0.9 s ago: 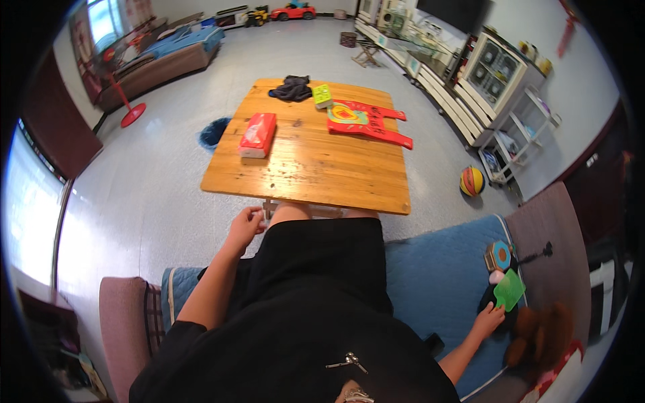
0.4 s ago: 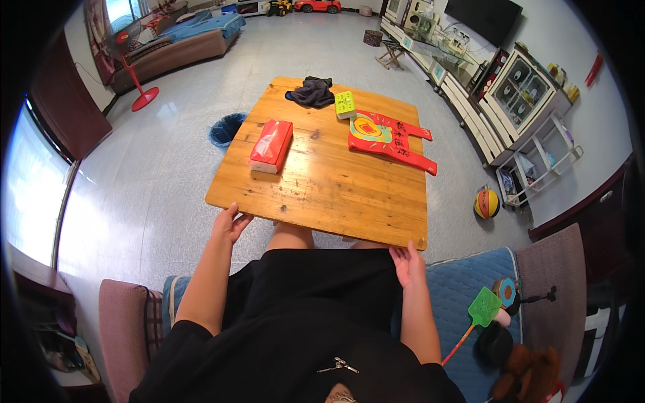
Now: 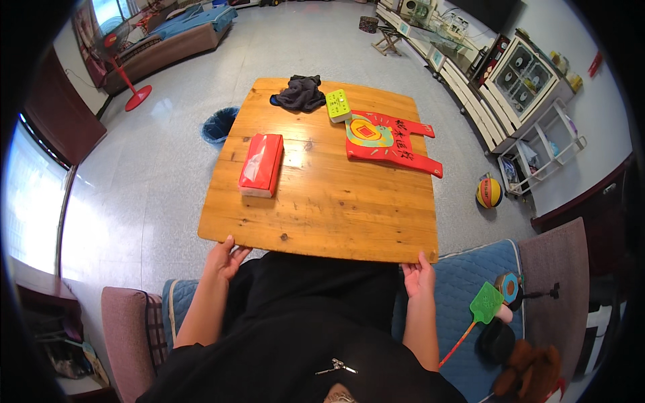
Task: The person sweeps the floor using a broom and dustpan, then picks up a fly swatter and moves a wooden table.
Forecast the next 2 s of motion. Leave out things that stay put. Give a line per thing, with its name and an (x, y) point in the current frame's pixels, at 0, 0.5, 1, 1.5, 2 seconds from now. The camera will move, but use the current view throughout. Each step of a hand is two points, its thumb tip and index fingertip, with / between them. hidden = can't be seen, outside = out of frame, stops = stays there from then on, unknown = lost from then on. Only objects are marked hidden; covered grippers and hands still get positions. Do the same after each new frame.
red tissue pack: (262, 164) (262, 164) (262, 164) (265, 161) (249, 131)
black cloth with blue trim: (299, 95) (299, 95) (299, 95) (299, 95) (301, 165)
left hand: (229, 235)/(234, 231) (235, 245)/(238, 240) (254, 200)/(236, 180) (273, 192)/(266, 163) (256, 153)/(250, 128)
right hand: (423, 251)/(419, 246) (429, 250)/(425, 246) (419, 238)/(418, 249) (293, 116)/(291, 96) (309, 198)/(304, 190)

